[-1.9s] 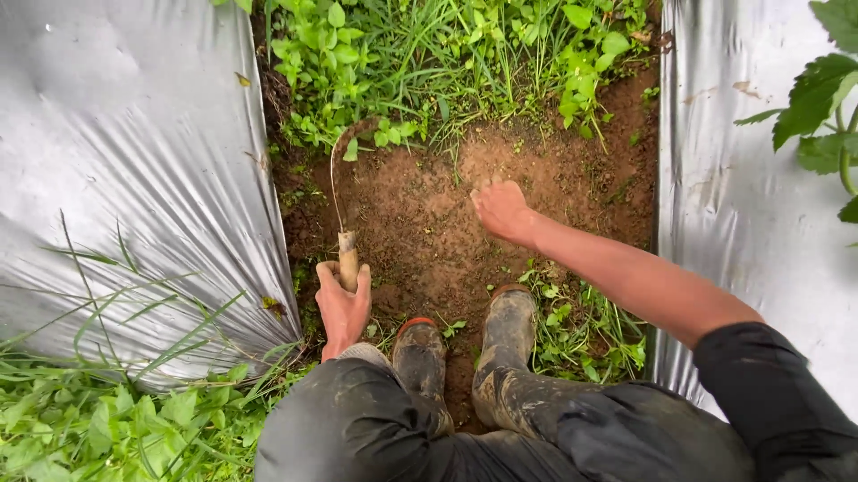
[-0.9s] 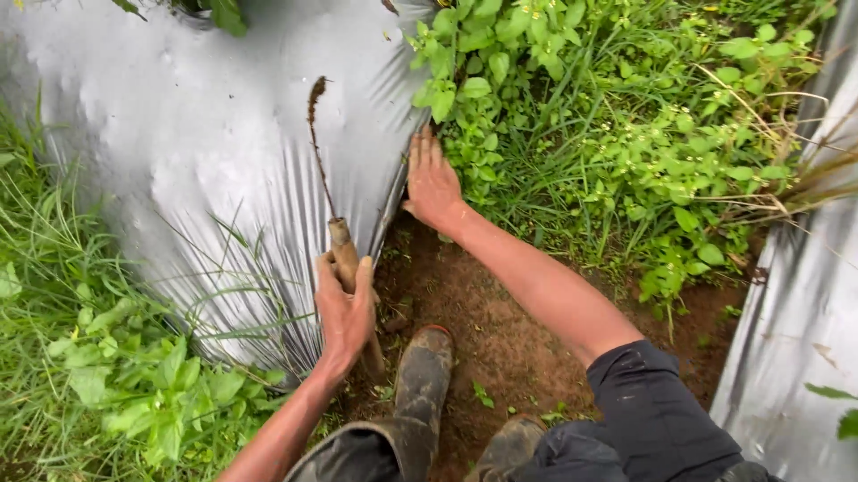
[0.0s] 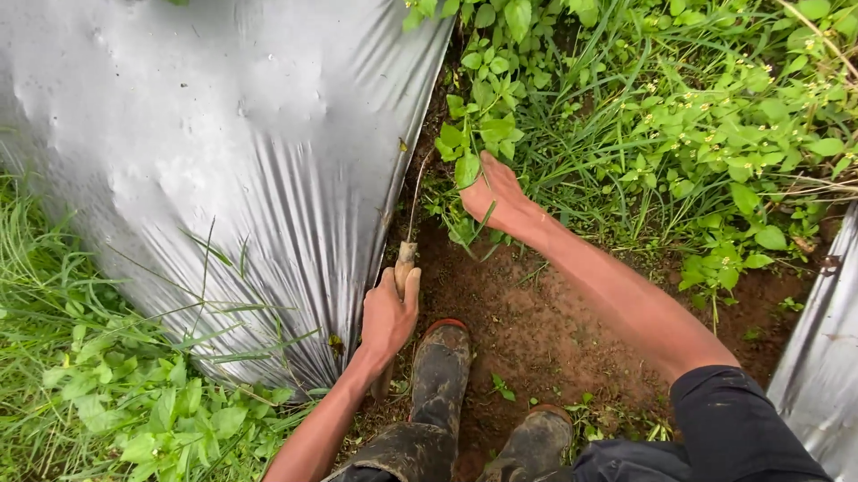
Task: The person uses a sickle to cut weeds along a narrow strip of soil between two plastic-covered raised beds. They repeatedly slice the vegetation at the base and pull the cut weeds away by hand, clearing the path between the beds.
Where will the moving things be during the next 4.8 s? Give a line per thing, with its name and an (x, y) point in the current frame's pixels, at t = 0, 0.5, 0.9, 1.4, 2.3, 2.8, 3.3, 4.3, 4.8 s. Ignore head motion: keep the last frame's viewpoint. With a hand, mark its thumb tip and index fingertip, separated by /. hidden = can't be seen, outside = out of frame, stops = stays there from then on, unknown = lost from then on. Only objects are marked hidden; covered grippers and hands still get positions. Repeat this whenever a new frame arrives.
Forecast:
sickle with wooden handle: (408, 245) (401, 293) (376, 286) (385, 294) (401, 287) (406, 305) (390, 304) (427, 226) (432, 235)
leafy weed clump: (477, 138) (493, 152) hidden hidden hidden hidden hidden hidden hidden
broad-leaved weed with long stem: hidden hidden (442, 121) (442, 121) (442, 121) (442, 121) (442, 121) (535, 126) (554, 123)
left hand: (414, 273)/(405, 294) (409, 323)/(396, 345) (391, 310)/(388, 335) (396, 320)/(396, 346) (414, 320)/(398, 344) (407, 335)/(397, 355) (400, 328)/(396, 350) (439, 257)/(430, 273) (442, 267)/(438, 282)
right hand: (459, 178)/(475, 167) (514, 237)/(510, 239) (415, 226)/(456, 196) (458, 200)/(460, 205) (461, 217)/(465, 224) (467, 235)/(471, 247) (482, 249)/(481, 259) (496, 162)/(490, 156) (495, 180)/(489, 172)

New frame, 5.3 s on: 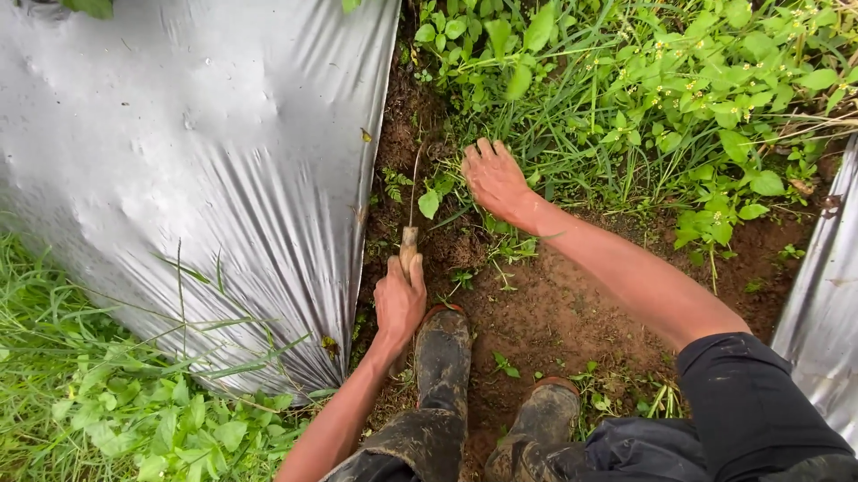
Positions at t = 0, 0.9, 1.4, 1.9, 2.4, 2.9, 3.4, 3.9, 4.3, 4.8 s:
sickle with wooden handle: (410, 229) (404, 285) (412, 225) (403, 298) (401, 303) (399, 278) (401, 291) (400, 306) (412, 264) (410, 315)
left hand: (418, 260)/(413, 273) (414, 313)/(410, 328) (421, 252)/(420, 268) (413, 326)/(409, 340) (414, 331)/(409, 344) (414, 309)/(409, 325) (415, 319)/(411, 339) (410, 334)/(395, 335) (427, 294)/(412, 297) (422, 345)/(411, 360)
right hand: (478, 176)/(468, 167) (460, 195)/(476, 170) (479, 193)/(469, 171) (502, 203)/(491, 193) (505, 234)/(493, 211) (443, 238)/(444, 222) (483, 210)/(482, 196) (482, 214)/(486, 208) (475, 210)/(482, 205) (494, 260)/(507, 264)

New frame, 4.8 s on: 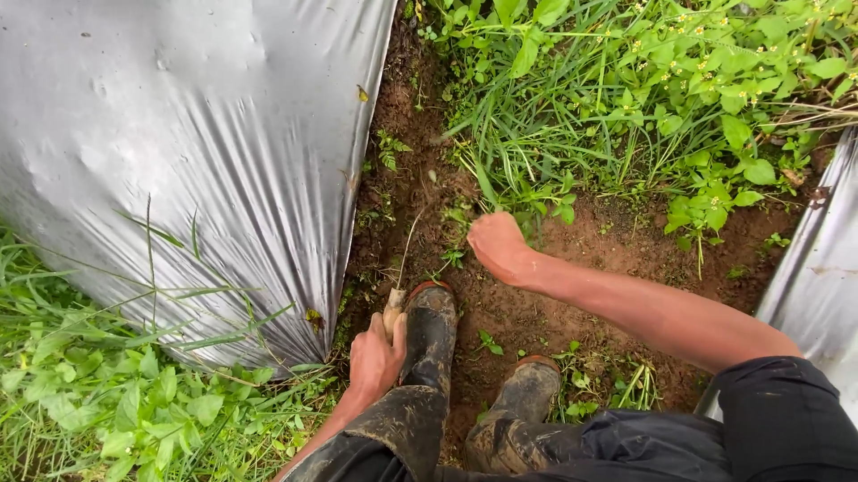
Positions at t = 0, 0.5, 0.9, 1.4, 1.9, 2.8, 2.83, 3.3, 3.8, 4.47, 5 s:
sickle with wooden handle: (397, 291) (383, 283) (380, 281) (395, 242) (411, 244) (424, 242) (423, 240) (446, 225) (356, 233) (347, 282) (353, 281)
handful of cut weeds: (459, 230) (459, 230) (459, 230) (498, 237) (515, 233) (588, 287) (596, 295) (614, 374) (585, 349) stops
left hand: (408, 322)/(396, 336) (396, 313)/(389, 331) (397, 310)/(389, 327) (408, 271)/(406, 290) (430, 274)/(422, 292) (437, 271)/(431, 267) (436, 270)/(431, 268) (458, 249)/(449, 267) (383, 261)/(379, 283) (369, 303)/(364, 325) (374, 305)/(367, 324)
right hand: (484, 238)/(496, 243) (449, 271)/(431, 198) (447, 230)/(444, 145) (467, 168)/(471, 144) (467, 172)/(471, 157) (574, 241)/(577, 260) (583, 254)/(590, 272) (614, 365)/(652, 360) (535, 278)/(542, 264) (395, 192)/(400, 185) (380, 208)/(374, 200)

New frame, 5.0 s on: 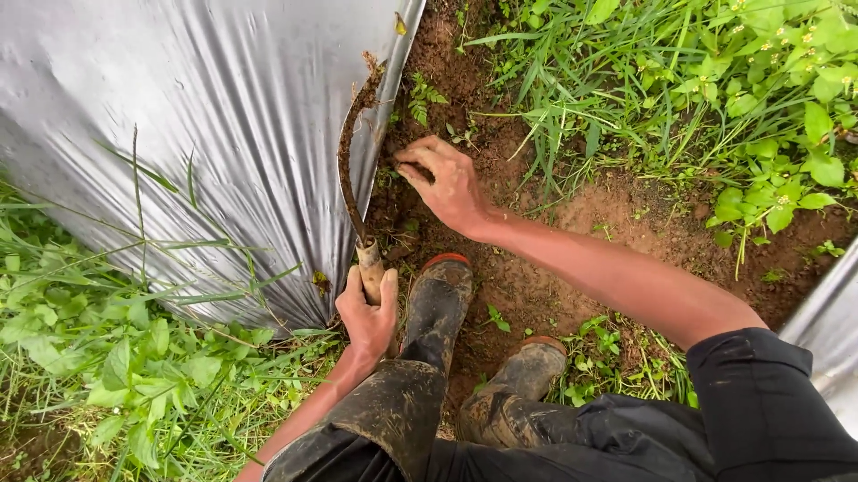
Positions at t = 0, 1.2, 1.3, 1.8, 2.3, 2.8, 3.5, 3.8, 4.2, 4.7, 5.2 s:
small fern sprig: (422, 98) (400, 110) (412, 82) hidden hidden hidden hidden hidden hidden hidden hidden
right hand: (404, 168)/(399, 158) (396, 117)/(395, 104) (415, 96)/(410, 92) (383, 192)/(380, 181) (396, 131)/(391, 126) (408, 172)/(408, 165) (396, 131)/(394, 114) (398, 131)/(390, 125) (424, 162)/(414, 160) (412, 172)/(406, 166) (402, 91)/(412, 85)

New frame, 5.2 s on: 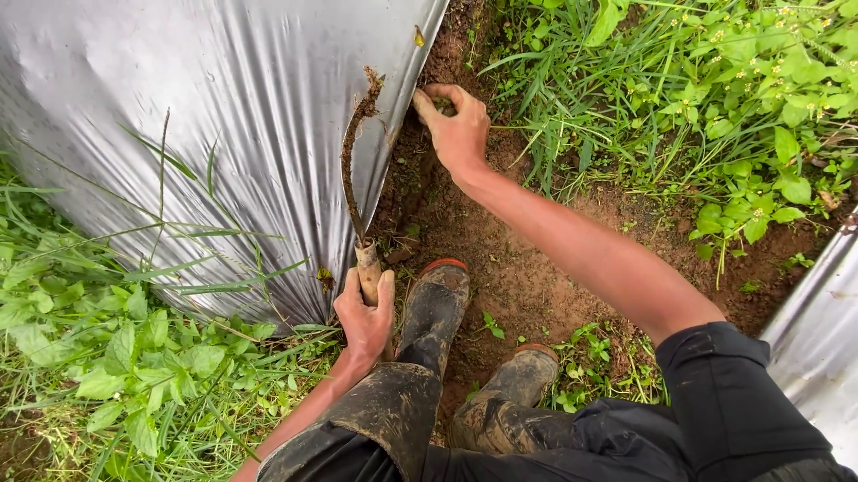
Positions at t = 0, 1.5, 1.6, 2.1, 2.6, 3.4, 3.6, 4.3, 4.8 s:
sickle with wooden handle: (365, 246) (427, 229) (439, 221) (447, 174) (435, 175) (448, 181) (471, 145) (483, 159) (481, 147)
left hand: (389, 276)/(380, 292) (437, 265)/(422, 277) (452, 261)/(433, 260) (451, 214)/(431, 205) (450, 215)/(425, 201) (458, 215)/(439, 209) (483, 179)/(469, 186) (496, 186)/(483, 204) (488, 176)/(477, 193)
right hand: (414, 97)/(423, 93) (618, 269)/(623, 279) (640, 338)/(644, 312) (620, 327)/(626, 330) (510, 194)/(508, 171) (528, 89)/(533, 65) (537, 88)/(544, 73) (542, 103)/(542, 92) (582, 132)/(578, 131)

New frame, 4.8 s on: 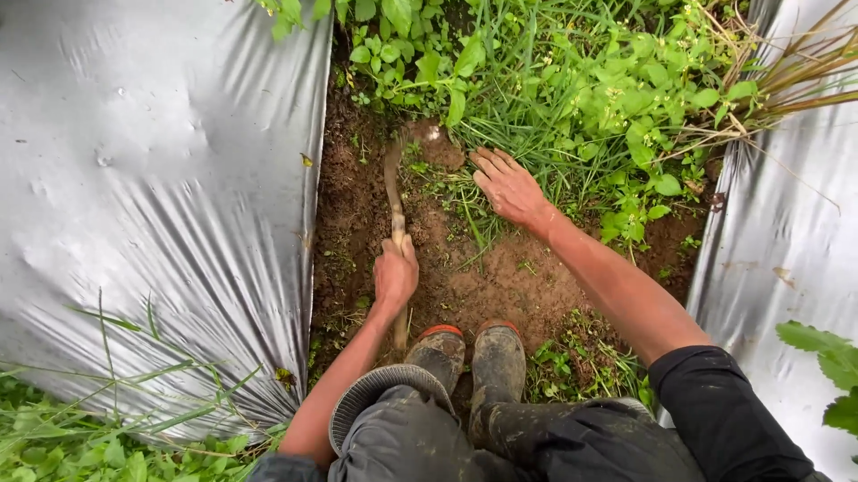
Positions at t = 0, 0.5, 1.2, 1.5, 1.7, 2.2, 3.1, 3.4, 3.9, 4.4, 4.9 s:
sickle with wooden handle: (398, 218) (400, 249) (396, 236) (406, 261) (408, 234) (415, 257) (415, 257) (398, 233) (418, 281) (393, 268) (391, 263)
left hand: (410, 242)/(408, 256) (412, 276)/(399, 280) (407, 258)/(404, 272) (410, 286)/(407, 299) (425, 255)/(419, 268) (425, 285)/(412, 291) (435, 285)/(413, 287) (415, 256)/(406, 268) (422, 308)/(407, 314) (408, 295)/(397, 301) (402, 288)/(396, 297)
right hand: (479, 183)/(477, 181) (499, 175)/(497, 156) (496, 161)/(502, 149) (494, 166)/(497, 158) (489, 162)/(492, 156) (478, 196)/(482, 182) (478, 197)/(487, 193) (505, 206)/(512, 202) (508, 199)/(516, 195) (510, 195)/(516, 190) (511, 195)/(515, 187)

